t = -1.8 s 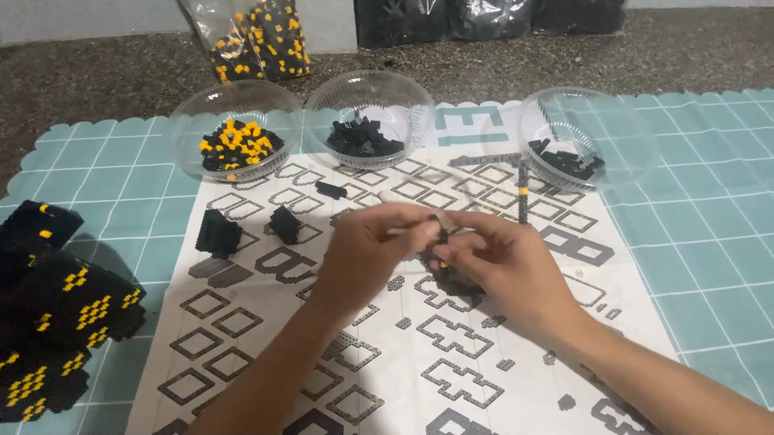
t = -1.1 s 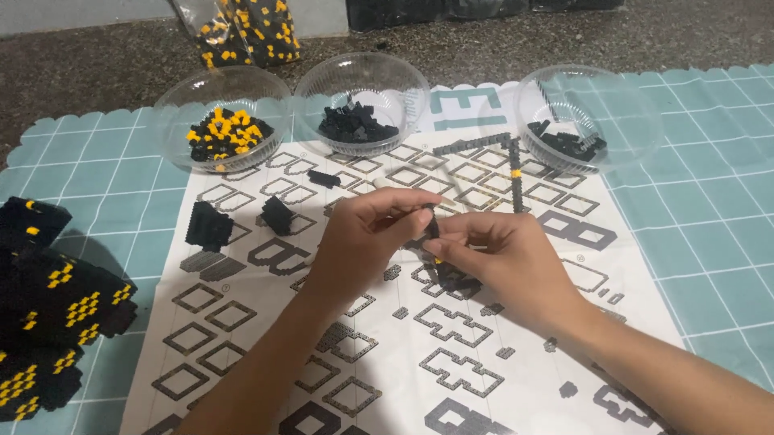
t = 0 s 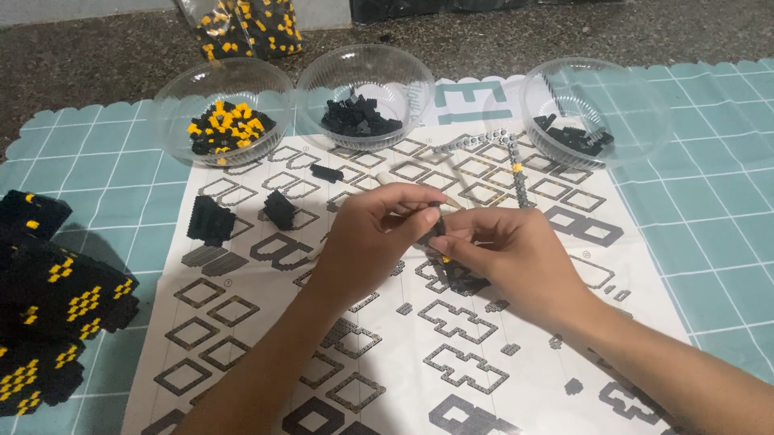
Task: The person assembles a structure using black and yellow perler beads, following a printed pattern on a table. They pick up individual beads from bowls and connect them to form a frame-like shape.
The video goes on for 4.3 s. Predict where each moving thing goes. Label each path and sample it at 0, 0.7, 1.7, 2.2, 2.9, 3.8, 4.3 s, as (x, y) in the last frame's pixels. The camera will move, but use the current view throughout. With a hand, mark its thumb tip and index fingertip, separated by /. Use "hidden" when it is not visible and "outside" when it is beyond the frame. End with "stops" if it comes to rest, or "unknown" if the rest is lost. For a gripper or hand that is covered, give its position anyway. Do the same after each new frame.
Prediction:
black and yellow brick frame: (481, 203) (495, 187) (486, 189) stops
small white plastic hammer: (383, 179) (379, 198) (437, 184) (429, 192) (428, 193) (455, 219) (505, 216)
left hand: (433, 215)/(446, 200) (379, 211)/(360, 183) (417, 198)/(435, 167) (404, 216)/(411, 191) (395, 232)/(419, 188) (417, 265)/(427, 218) (454, 260)/(478, 212)
right hand: (440, 241)/(427, 241) (458, 215)/(461, 203) (450, 227)/(479, 162) (449, 227)/(477, 165) (453, 247)/(479, 161) (531, 246)/(499, 184) (543, 243)/(502, 172)

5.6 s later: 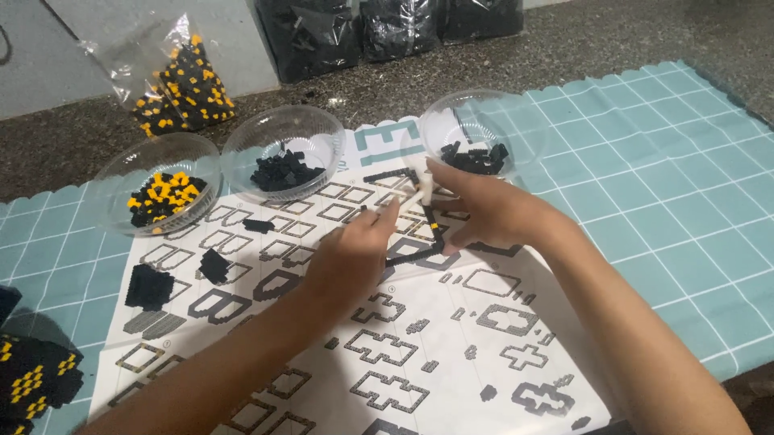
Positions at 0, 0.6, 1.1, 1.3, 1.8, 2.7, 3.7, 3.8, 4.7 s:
black and yellow brick frame: (405, 217) (405, 217) (405, 217) (405, 217) (405, 217) (364, 212) (360, 200) (364, 203) (363, 213)
small white plastic hammer: (406, 205) (394, 168) (363, 178) (355, 183) (334, 200) (297, 230) stops
left hand: (387, 226)/(394, 204) (372, 204)/(385, 164) (341, 214)/(351, 179) (337, 219)/(337, 189) (325, 223)/(326, 198) (310, 240)/(328, 244) (321, 249)/(318, 239) stops
right hand: (451, 253)/(422, 167) (453, 249)/(422, 187) (443, 257)/(412, 226) (437, 258)/(413, 227) (429, 262)/(416, 218) (385, 220)/(385, 194) (392, 222)/(388, 198) (399, 224)/(392, 204) (397, 233)/(388, 216)

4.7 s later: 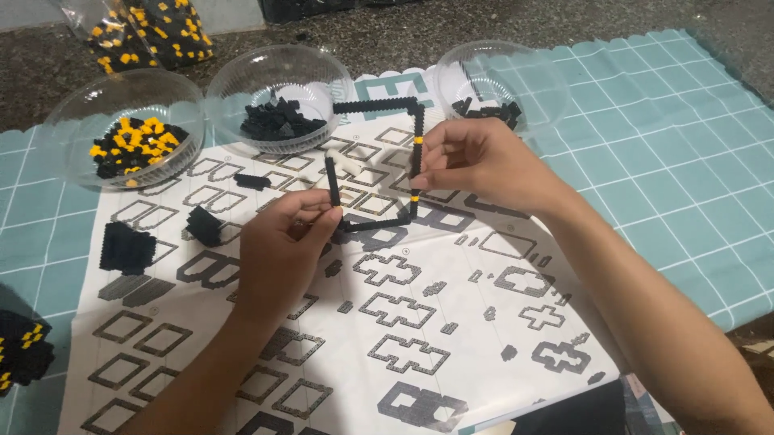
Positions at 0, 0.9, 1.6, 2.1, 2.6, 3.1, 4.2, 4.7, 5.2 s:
black and yellow brick frame: (375, 167) (376, 164) (378, 165) (378, 165) (378, 164) (378, 162) (383, 147) (383, 154) (389, 165)
left hand: (335, 209)/(328, 199) (334, 209)/(330, 191) (336, 211)/(330, 192) (335, 211)/(331, 193) (337, 213)/(332, 195) (334, 211)/(330, 194) (333, 209)/(332, 194) (330, 198)/(331, 186) (126, 134)/(147, 118)
right hand: (418, 187)/(409, 168) (416, 180)/(409, 160) (418, 176)/(410, 157) (417, 174)/(412, 156) (420, 176)/(414, 154) (421, 174)/(413, 154) (429, 164)/(419, 144) (425, 161)/(420, 150) (412, 158)/(424, 162)

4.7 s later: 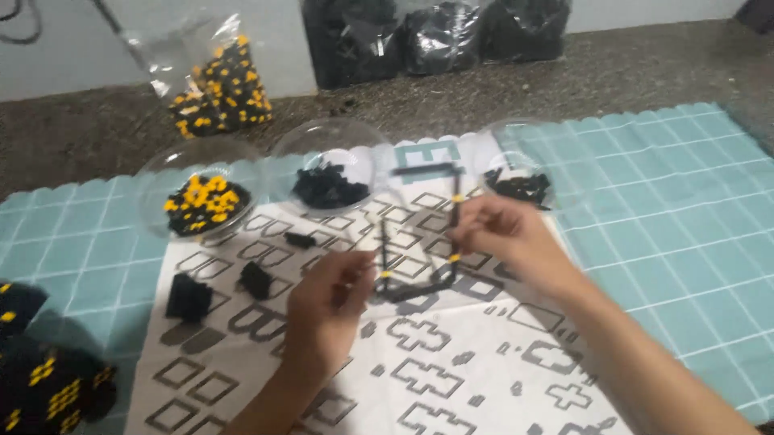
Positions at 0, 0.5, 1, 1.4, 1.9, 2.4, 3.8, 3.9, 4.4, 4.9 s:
black and yellow brick frame: (420, 233) (418, 234) (428, 234) (425, 232) (418, 235) (417, 238) (429, 273) (424, 275) (417, 282) (430, 255)
tiny black brick: hidden hidden hidden hidden hidden hidden (374, 278) (376, 280) (389, 292) (396, 286)
left hand: (372, 277)/(373, 264) (197, 201)/(214, 185) (204, 209)/(231, 191) (200, 190)/(231, 183) (206, 205)/(239, 197) (206, 210)/(236, 193) (366, 288)/(373, 267) (365, 294)/(373, 275) (384, 288)/(390, 278) (387, 291)/(397, 278)
right hand: (458, 242)/(455, 233) (445, 233)/(457, 238) (457, 234)/(463, 237) (452, 234)/(458, 238) (447, 237)/(447, 238) (446, 239)/(447, 238) (456, 246)/(434, 240) (454, 249)/(431, 240) (423, 288)/(409, 261) (446, 300)/(428, 264)

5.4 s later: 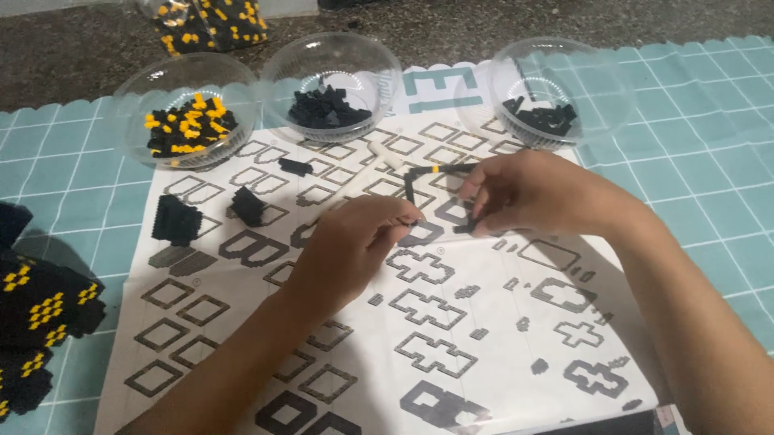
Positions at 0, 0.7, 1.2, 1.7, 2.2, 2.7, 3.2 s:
tiny black brick: (415, 222) (441, 220) (444, 224) (445, 224) (447, 223) hidden hidden
left hand: (407, 225)/(414, 211) (437, 221)/(445, 201) (437, 222)/(443, 214) (436, 221)/(441, 216) (430, 220)/(439, 215) (433, 222)/(441, 216) (428, 222)/(445, 220)
right hand: (486, 237)/(462, 211) (478, 229)/(458, 213) stops

